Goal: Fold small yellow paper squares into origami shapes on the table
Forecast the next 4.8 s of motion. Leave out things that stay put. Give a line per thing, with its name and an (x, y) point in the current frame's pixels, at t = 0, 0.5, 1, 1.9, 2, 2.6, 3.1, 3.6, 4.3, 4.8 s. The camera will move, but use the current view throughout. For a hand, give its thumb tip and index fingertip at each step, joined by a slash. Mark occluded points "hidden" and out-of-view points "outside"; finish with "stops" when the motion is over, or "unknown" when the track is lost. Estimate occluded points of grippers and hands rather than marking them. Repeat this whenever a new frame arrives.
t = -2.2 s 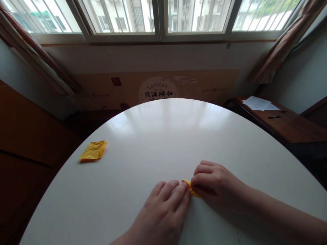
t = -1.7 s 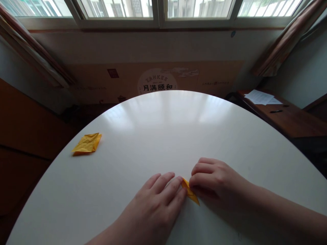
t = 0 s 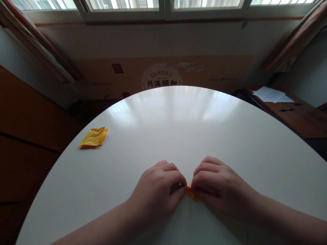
left hand: (180, 186)/(186, 190) (180, 187)/(192, 193) (183, 186)/(189, 193) (181, 208)/(191, 193) (182, 207)/(191, 192) (185, 209)/(193, 195) (184, 210)/(194, 194) (185, 209)/(193, 192) (183, 204)/(186, 195) (181, 189)/(187, 188)
right hand: (195, 187)/(196, 194) (196, 189)/(194, 196) (197, 189)/(196, 196) (199, 186)/(196, 196) (199, 186)/(196, 196) (199, 187)/(194, 195) (202, 189)/(199, 198) (205, 189)/(203, 198) (203, 191)/(196, 197) (197, 192)/(205, 202)

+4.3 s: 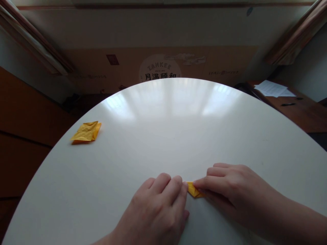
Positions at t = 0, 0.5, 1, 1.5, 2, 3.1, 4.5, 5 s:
small yellow diamond-shaped origami paper: (194, 190) (195, 189) (192, 188) (189, 187) (188, 187) (190, 185) (195, 185) (200, 176)
left hand: (183, 204)/(185, 194) (181, 187)/(187, 186) (173, 193)/(184, 187) (160, 186)/(174, 184) (180, 188)/(183, 189) (172, 164)/(156, 172) (184, 190)/(181, 190) (195, 195)/(189, 194)
right hand: (204, 190)/(197, 195) (198, 191)/(206, 201) (195, 186)/(209, 200) (194, 190)/(204, 199) (194, 188)/(193, 184) (186, 157)/(189, 161) (196, 199)/(194, 195) (196, 216)/(188, 176)

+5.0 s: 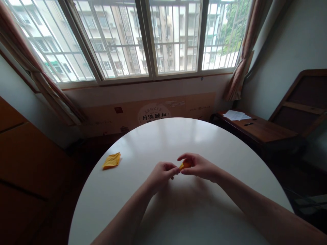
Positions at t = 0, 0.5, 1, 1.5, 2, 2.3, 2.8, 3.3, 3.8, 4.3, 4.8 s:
small yellow diamond-shaped origami paper: (184, 166) (181, 157) (179, 159) (179, 162) (179, 162) (179, 163) (179, 162) (178, 163) (180, 166) (177, 168) (177, 167)
left hand: (181, 169)/(180, 174) (179, 163)/(179, 168) (174, 161)/(174, 162) (178, 164)/(178, 161) (177, 164)/(181, 166) (177, 165)/(183, 167) (177, 160)/(177, 165) (177, 163)/(177, 168) (180, 167)/(179, 170) (180, 170)/(177, 174) (175, 170)/(176, 172)
right hand: (181, 173)/(178, 164) (178, 164)/(177, 166) (179, 162)/(180, 168) (178, 165)/(178, 170) (179, 164)/(178, 170) (180, 161)/(182, 172) (180, 160)/(179, 169) (179, 162)/(178, 169) (179, 165)/(180, 170) (178, 170)/(178, 172) (179, 168)/(177, 171)

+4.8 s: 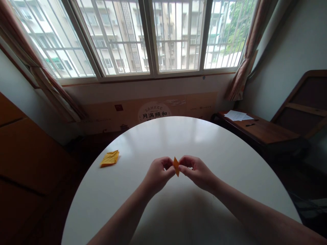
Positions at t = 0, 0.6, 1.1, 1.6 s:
right hand: (178, 168)/(177, 170) (181, 168)/(182, 170) (183, 168)/(185, 170) (183, 169)/(183, 172)

